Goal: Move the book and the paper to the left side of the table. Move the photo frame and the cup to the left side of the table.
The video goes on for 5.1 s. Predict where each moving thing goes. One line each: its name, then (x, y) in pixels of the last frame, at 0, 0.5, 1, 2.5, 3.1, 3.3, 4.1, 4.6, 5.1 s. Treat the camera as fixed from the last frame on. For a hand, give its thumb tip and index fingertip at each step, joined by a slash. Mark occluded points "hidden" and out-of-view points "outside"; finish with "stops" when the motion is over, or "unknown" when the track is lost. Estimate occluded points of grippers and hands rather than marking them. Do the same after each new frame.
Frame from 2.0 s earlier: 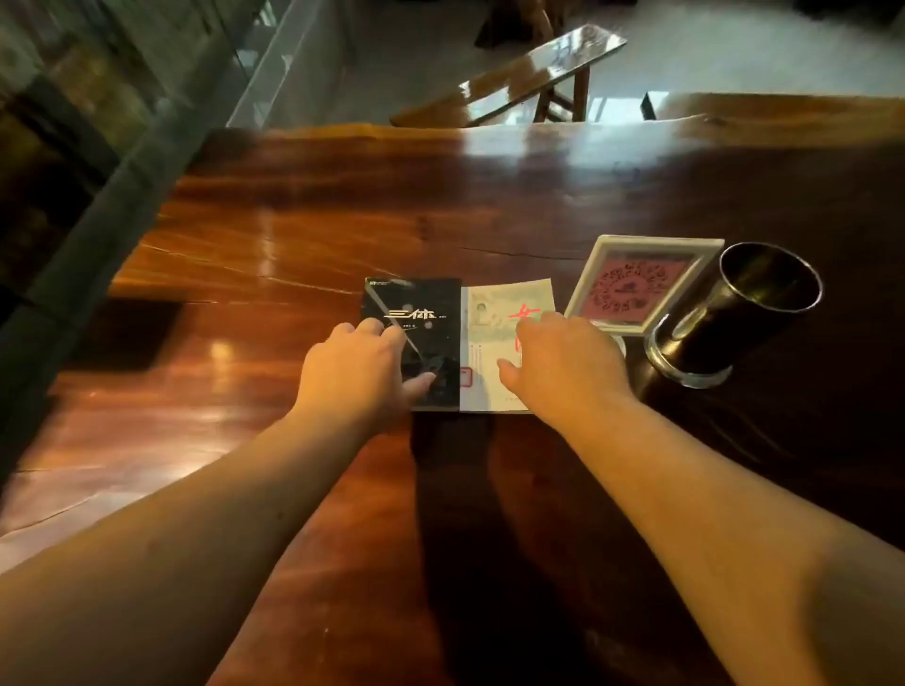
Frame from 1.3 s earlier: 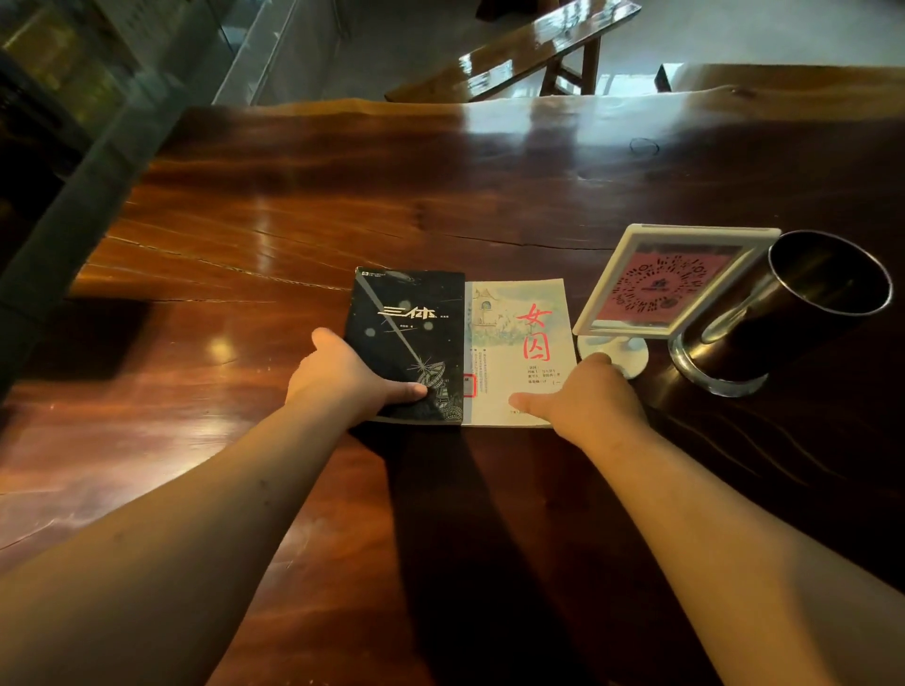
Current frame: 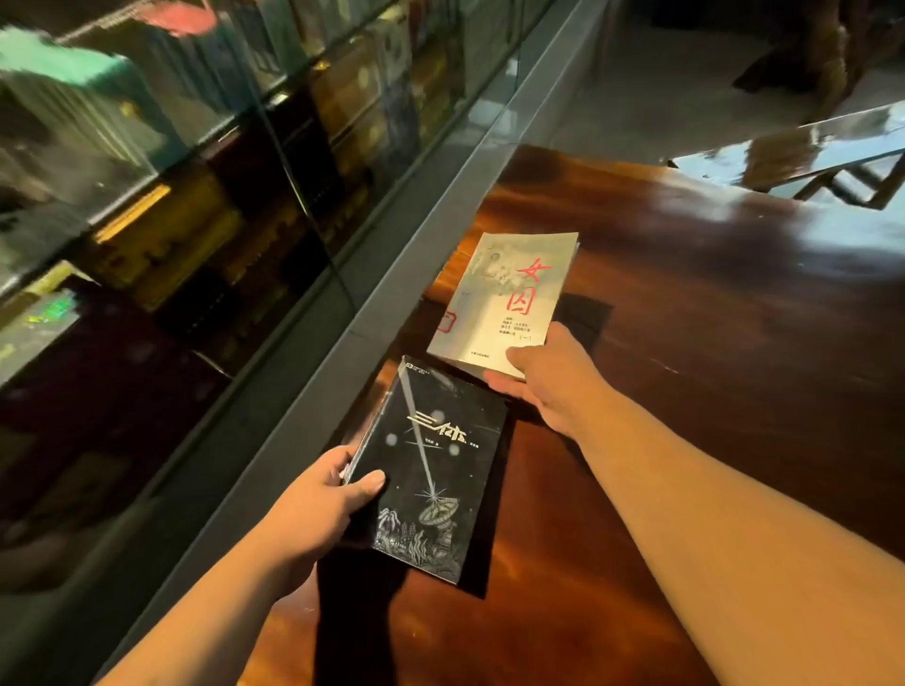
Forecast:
black book: (427, 464) (409, 460) (495, 453) stops
cream booklet with red characters: (505, 301) (470, 319) (480, 322) stops
white photo frame with pink card: hidden hidden hidden outside outside (769, 337) (578, 325) (585, 322) (571, 318)
tall metal cup: hidden hidden hidden outside outside (902, 407) (668, 358) (676, 356) (665, 358)
left hand: (384, 480)/(386, 464) (377, 466)/(350, 478) (434, 452)/(393, 391) outside outside (857, 316)/outside (596, 300)/(628, 273) (638, 304)/(644, 256) outside
right hand: (508, 358)/(512, 320) (486, 362)/(498, 349) (516, 398)/(546, 338) outside outside outside (713, 362)/(707, 365) (719, 374)/(749, 329) outside

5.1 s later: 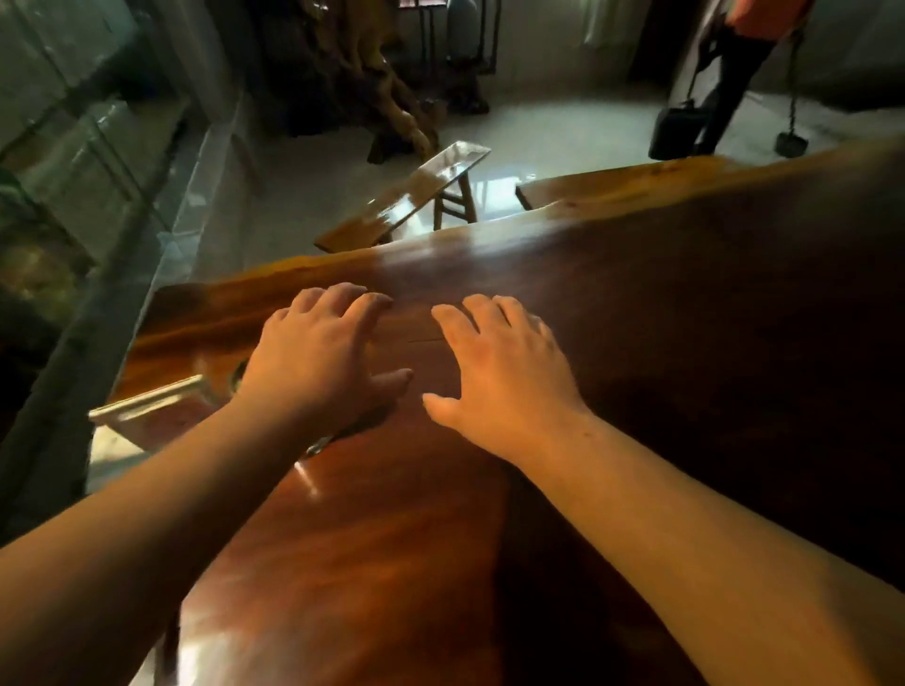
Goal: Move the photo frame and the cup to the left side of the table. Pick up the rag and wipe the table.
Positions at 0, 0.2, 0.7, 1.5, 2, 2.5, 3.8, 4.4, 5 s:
left hand: (422, 372)/(389, 294) (676, 419)/(632, 329) outside outside outside outside outside outside outside
right hand: (424, 399)/(443, 309) (676, 459)/(717, 366) outside outside outside outside outside outside outside

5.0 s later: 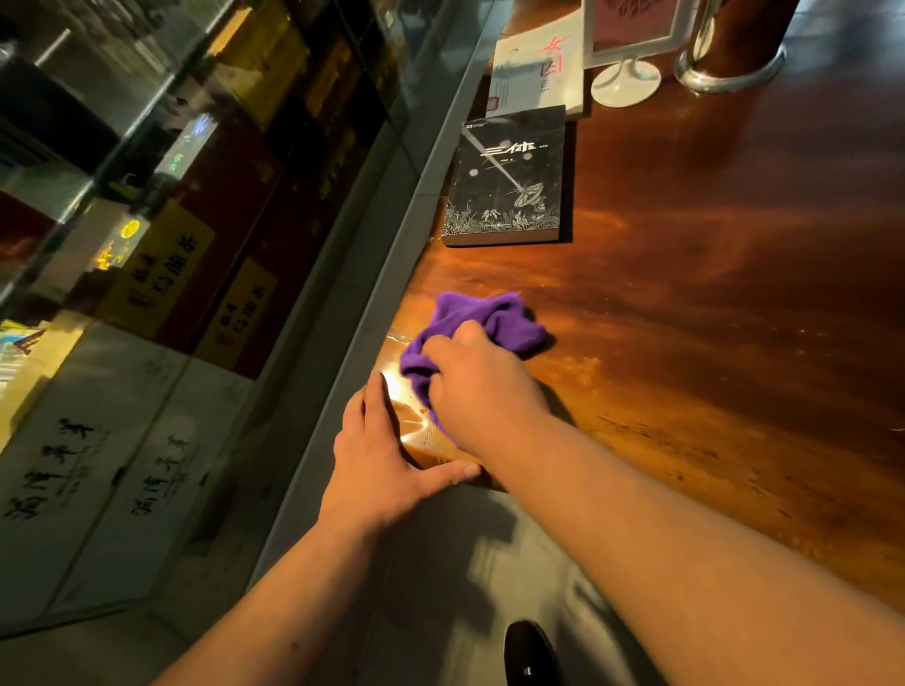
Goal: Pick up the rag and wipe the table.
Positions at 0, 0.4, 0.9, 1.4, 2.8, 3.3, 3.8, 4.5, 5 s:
purple rag: (464, 347) (489, 384) (439, 374) (483, 331) outside outside outside outside outside
left hand: (478, 465)/(381, 369) (477, 470)/(375, 370) (463, 468)/(396, 362) (478, 472)/(374, 369) outside outside outside outside outside
right hand: (435, 373)/(431, 352) (474, 430)/(466, 406) (415, 426)/(404, 401) (454, 367)/(449, 339) outside outside outside outside outside

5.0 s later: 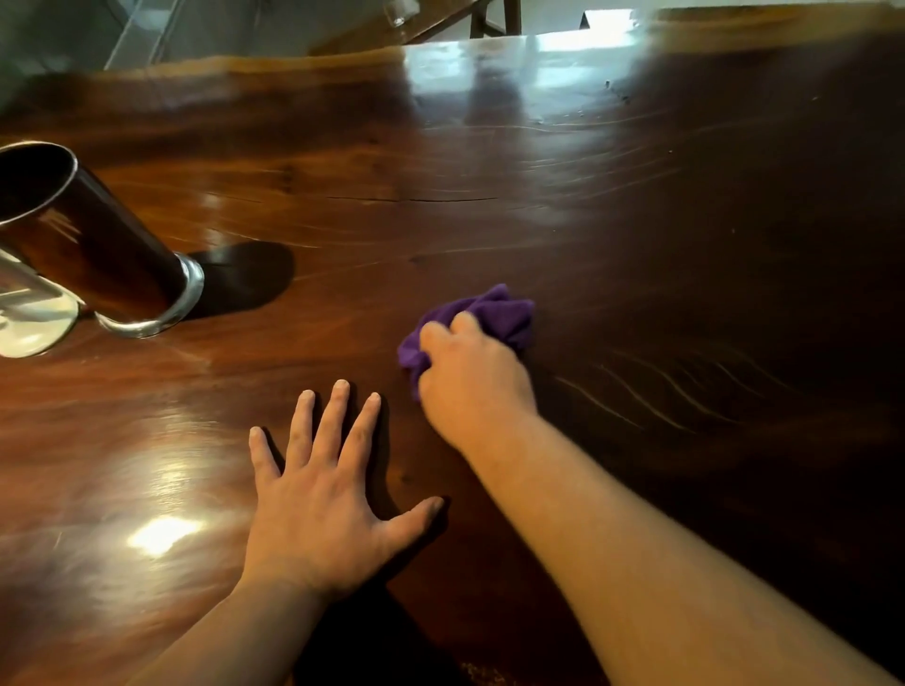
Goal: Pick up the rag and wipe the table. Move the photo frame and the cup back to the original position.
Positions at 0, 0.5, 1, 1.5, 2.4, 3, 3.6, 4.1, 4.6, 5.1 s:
white photo frame with pink card: (23, 290) (23, 290) (23, 290) (23, 290) (23, 290) outside (366, 174) (405, 191) (390, 186) (390, 186)
tall metal cup: (90, 238) (90, 238) (90, 238) (90, 238) (90, 238) (136, 219) (503, 185) (531, 199) (527, 192) (527, 192)
purple rag: (464, 334) (537, 337) (472, 380) (173, 570) (181, 548) stops
left hand: (436, 496)/(374, 398) (435, 495)/(373, 398) (385, 509)/(342, 430) (61, 683)/(47, 641) outside outside (340, 77)/(328, 76) (397, 111)/(382, 105) (261, 83)/(194, 15) outside
right hand: (430, 365)/(425, 340) (505, 357)/(503, 337) (435, 409)/(428, 389) (146, 663)/(133, 649) outside (64, 201)/(73, 210) (511, 158)/(510, 160) (551, 177)/(552, 180) (377, 40)/(390, 3) outside

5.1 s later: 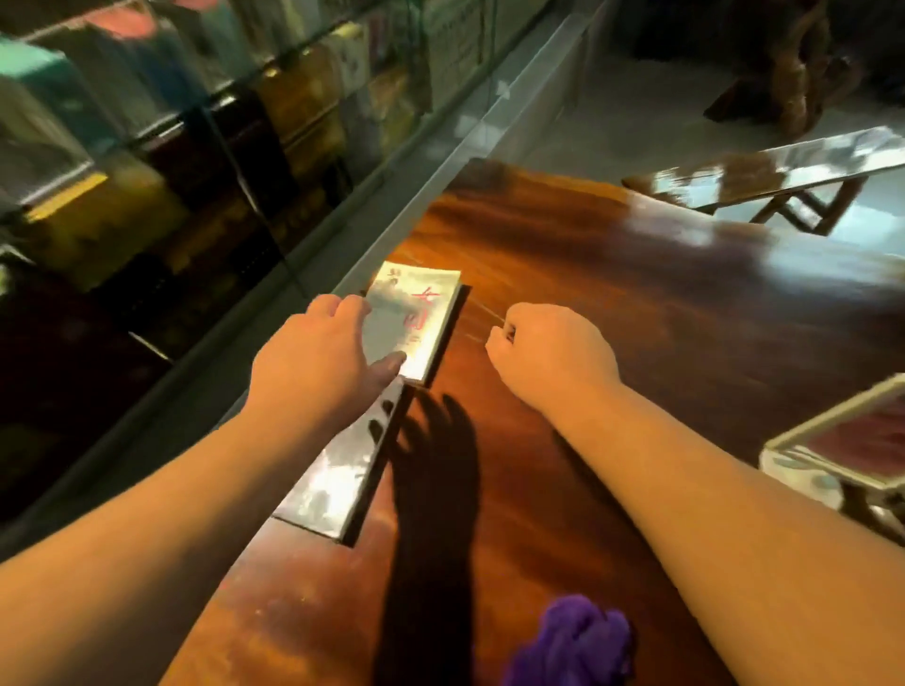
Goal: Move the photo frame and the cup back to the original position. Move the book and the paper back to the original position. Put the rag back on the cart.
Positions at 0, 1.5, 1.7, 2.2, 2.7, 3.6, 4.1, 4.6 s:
black book: (337, 460) (476, 361) (543, 370) (580, 401) stops
cream booklet with red characters: (407, 320) (635, 382) (684, 418) (705, 441) (703, 444) stops
purple rag: (573, 646) (573, 646) (573, 646) (573, 646) (573, 646) outside outside hidden
left hand: (406, 351)/(363, 306) (471, 327)/(445, 312) (536, 334)/(509, 318) (580, 374)/(541, 351) (589, 412)/(574, 378) outside outside unknown
right hand: (497, 326)/(517, 348) (660, 422)/(664, 431) (714, 462)/(722, 477) (736, 488)/(744, 498) (727, 485)/(715, 458) outside outside unknown

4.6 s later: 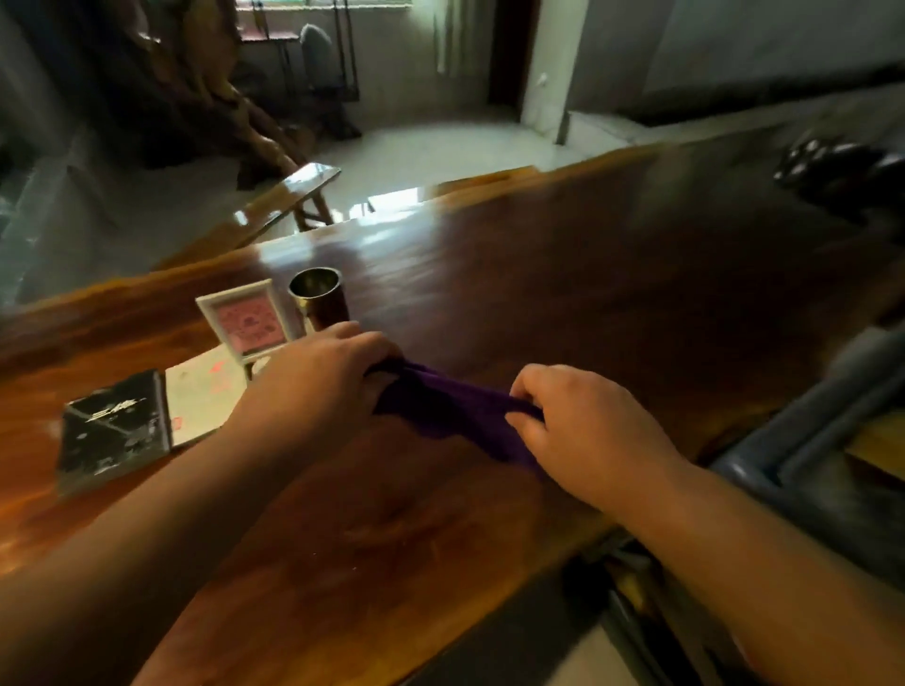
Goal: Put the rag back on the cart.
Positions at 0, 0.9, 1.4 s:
purple rag: (455, 410) outside (875, 656)
left hand: (394, 371)/(406, 352) (880, 526)/(898, 538) outside/(901, 565)
right hand: (502, 413)/(508, 406) outside outside

